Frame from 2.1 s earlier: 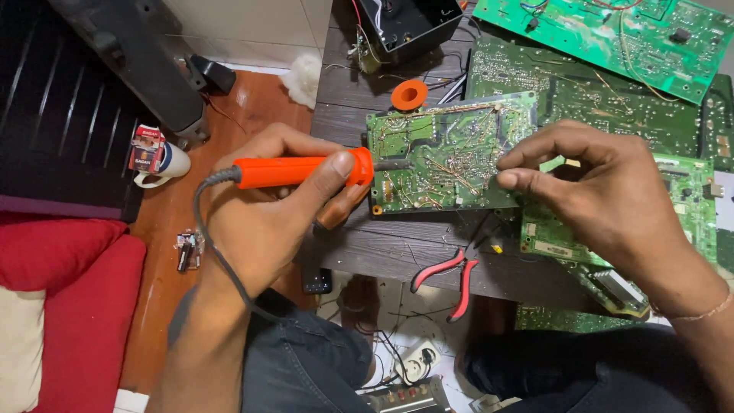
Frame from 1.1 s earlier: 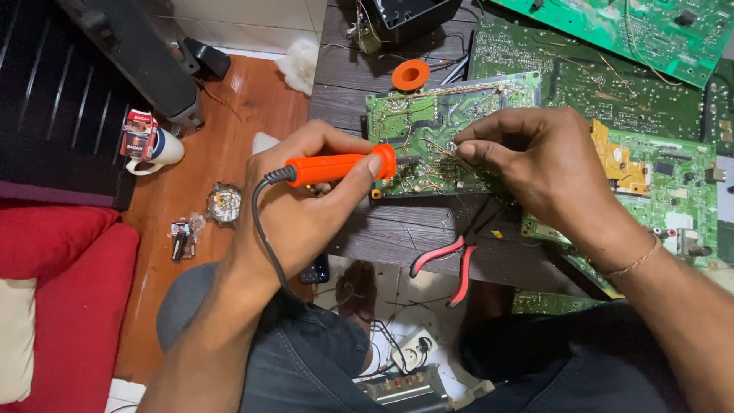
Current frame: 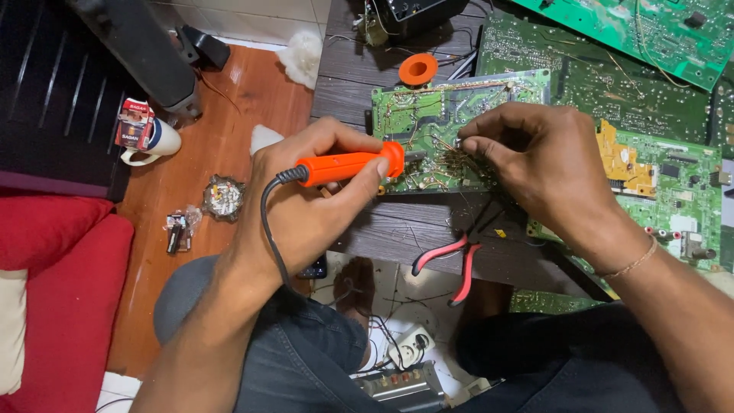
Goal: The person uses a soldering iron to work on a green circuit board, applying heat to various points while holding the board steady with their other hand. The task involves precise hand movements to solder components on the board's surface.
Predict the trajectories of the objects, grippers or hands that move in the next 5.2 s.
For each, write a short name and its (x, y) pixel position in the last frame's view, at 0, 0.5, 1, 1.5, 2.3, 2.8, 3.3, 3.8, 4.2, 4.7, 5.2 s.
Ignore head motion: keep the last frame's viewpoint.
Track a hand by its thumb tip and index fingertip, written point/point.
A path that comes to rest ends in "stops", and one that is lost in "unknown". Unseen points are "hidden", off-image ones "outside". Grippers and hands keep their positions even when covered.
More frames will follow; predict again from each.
orange soldering iron: (356, 164) (355, 167) (352, 166) (356, 167) (358, 168) (360, 170) (337, 162) (333, 169) (333, 176) (337, 180) (334, 184)
left hand: (379, 163)/(378, 159) (381, 164)/(380, 161) (381, 163)/(380, 160) (381, 164)/(377, 161) (383, 165)/(381, 160) (383, 168)/(380, 166) (363, 154)/(361, 153) (354, 165)/(349, 167) (355, 176)/(348, 171) (354, 181)/(351, 177) (353, 186)/(347, 183)
right hand: (464, 145)/(462, 137) (462, 144)/(462, 136) (453, 147)/(454, 140) (451, 146)/(452, 137) (448, 144)/(447, 134) (441, 143)/(443, 135) (438, 149)/(440, 134) (433, 147)/(439, 136) (450, 148)/(450, 141) (434, 157)/(449, 150) (443, 159)/(443, 149)

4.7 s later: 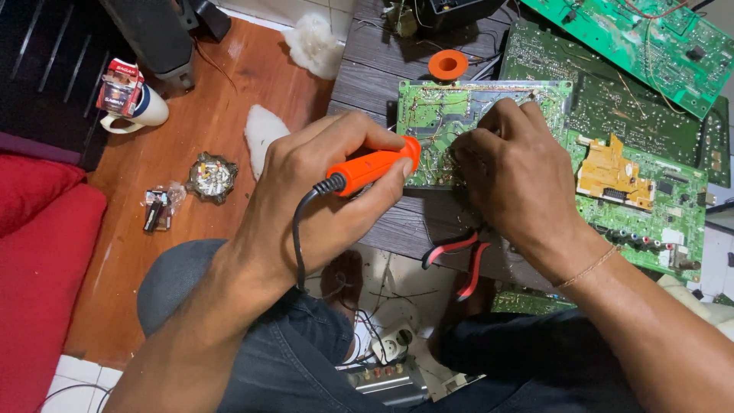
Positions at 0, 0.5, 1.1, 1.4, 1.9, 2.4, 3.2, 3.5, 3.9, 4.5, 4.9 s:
orange soldering iron: (381, 164) (380, 167) (380, 170) (381, 169) (381, 167) (394, 172) (397, 174) (402, 183) (399, 181) (395, 176) (393, 174)
left hand: (399, 166)/(395, 162) (400, 171)/(392, 167) (403, 171)/(395, 167) (404, 171)/(391, 168) (402, 171)/(398, 164) (412, 175)/(407, 166) (414, 178)/(413, 167) (421, 185)/(423, 173) (413, 191)/(427, 170) (414, 186)/(422, 164) (412, 181)/(420, 162)
right hand: (452, 155)/(468, 149) (461, 157)/(462, 147) (454, 164)/(462, 153) (453, 160)/(459, 156) (478, 133)/(487, 135) (468, 150)/(466, 141) (472, 151)/(463, 145) (470, 152)/(463, 145) (467, 152)/(466, 133) (471, 151)/(470, 135) (464, 151)/(469, 134)

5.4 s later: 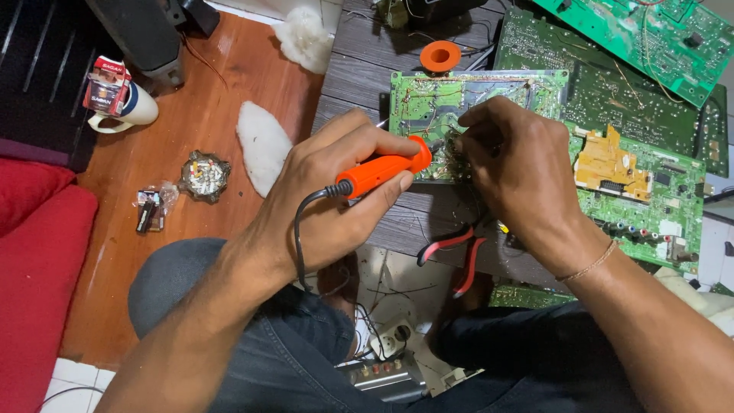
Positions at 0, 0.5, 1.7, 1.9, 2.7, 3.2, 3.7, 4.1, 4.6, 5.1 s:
left hand: (405, 176)/(414, 155) (405, 176)/(413, 155) (405, 176)/(411, 155) (404, 177)/(410, 156) (398, 174)/(404, 151) (396, 172)/(404, 152) (397, 173)/(404, 153) (396, 173)/(403, 153) (390, 172)/(399, 149) (389, 174)/(398, 150)
right hand: (462, 141)/(465, 124) (459, 145)/(464, 127) (462, 145)/(454, 128) (460, 145)/(454, 128) (456, 152)/(455, 131) (457, 148)/(454, 143) (458, 151)/(455, 145) (453, 152)/(457, 150) (450, 144)/(466, 156) (455, 140)/(479, 158)

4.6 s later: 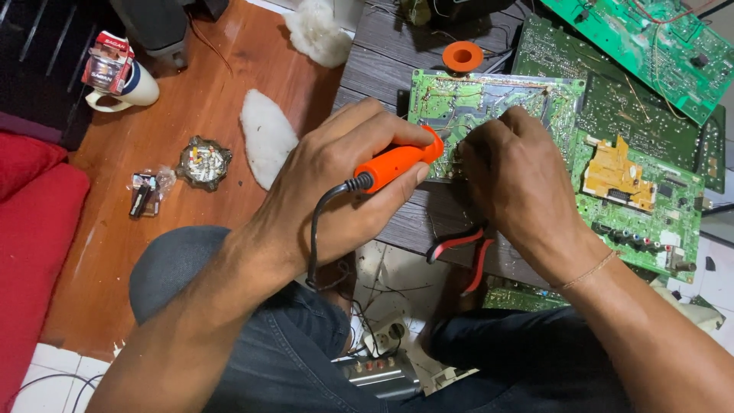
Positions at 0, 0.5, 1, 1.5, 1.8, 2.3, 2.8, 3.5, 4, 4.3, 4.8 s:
orange soldering iron: (404, 161) (402, 161) (402, 163) (398, 162) (399, 164) (400, 166) (398, 168) (392, 172) (345, 135) (405, 106) (487, 125)
left hand: (417, 168)/(428, 145) (415, 169)/(427, 146) (416, 171)/(424, 149) (416, 168)/(421, 150) (419, 170)/(421, 152) (418, 174)/(423, 152) (417, 173)/(421, 155) (421, 175)/(427, 156) (364, 98)/(335, 98) (405, 53)/(417, 79) (510, 101)/(466, 91)
right hand: (465, 145)/(479, 159) (469, 142)/(492, 161) (474, 143)/(493, 149) (483, 147)/(477, 145) (472, 150)/(476, 150) (472, 153)/(473, 156) (471, 152)/(473, 151) (573, 99)/(575, 94) (667, 202)/(665, 200) (663, 218)/(665, 202) (628, 195)/(632, 185)

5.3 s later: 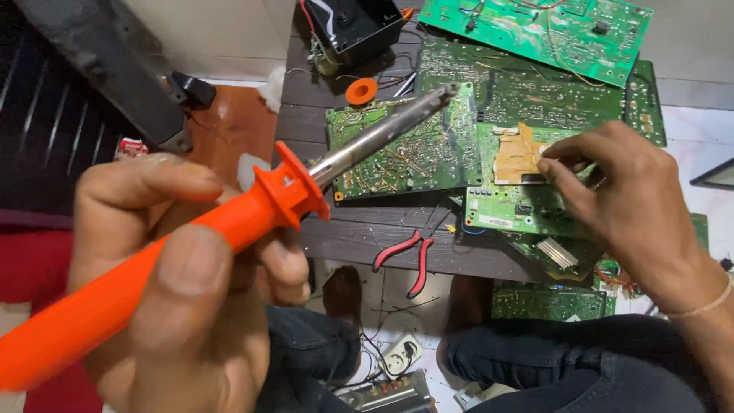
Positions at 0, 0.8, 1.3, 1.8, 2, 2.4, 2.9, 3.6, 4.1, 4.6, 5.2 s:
orange soldering iron: (235, 224) (242, 168) (214, 180) (262, 182) (288, 176) (304, 172) (302, 171) (301, 173) (301, 171) (297, 170) (287, 167)
left hand: (206, 242)/(197, 192) (232, 163)/(245, 134) (215, 175)/(238, 142) (290, 161)/(302, 158) (324, 163)/(325, 164) (335, 161)/(333, 171) (321, 165)/(307, 166) (318, 169)/(309, 173) (319, 167)/(310, 172) (315, 167)/(306, 168) (306, 160)/(302, 164)
right hand: (543, 169)/(549, 159) (426, 228)/(411, 212) (432, 229)/(411, 214) (445, 173)/(446, 164) (438, 170)/(447, 165) (418, 179)/(421, 167) (411, 174)/(403, 167) (401, 165)/(398, 162) (405, 158)/(401, 161) (400, 160)/(397, 161) (400, 154)/(400, 152)

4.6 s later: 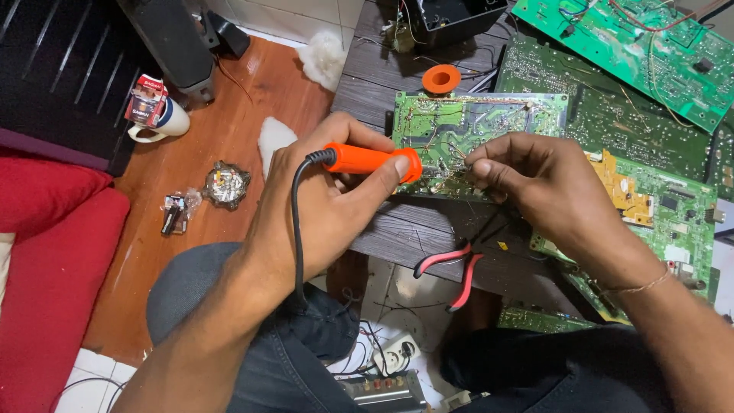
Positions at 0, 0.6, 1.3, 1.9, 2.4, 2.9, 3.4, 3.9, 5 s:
orange soldering iron: (377, 162) (367, 156) (371, 158) (372, 158) (377, 163) (380, 168) (381, 168) stops
left hand: (403, 163)/(385, 161) (394, 153)/(382, 155) (394, 157)/(383, 159) (395, 156)/(382, 161) (405, 161)/(386, 167) (407, 165)/(387, 170) (409, 170)/(389, 173) (410, 177)/(392, 174) (408, 177)/(393, 172)

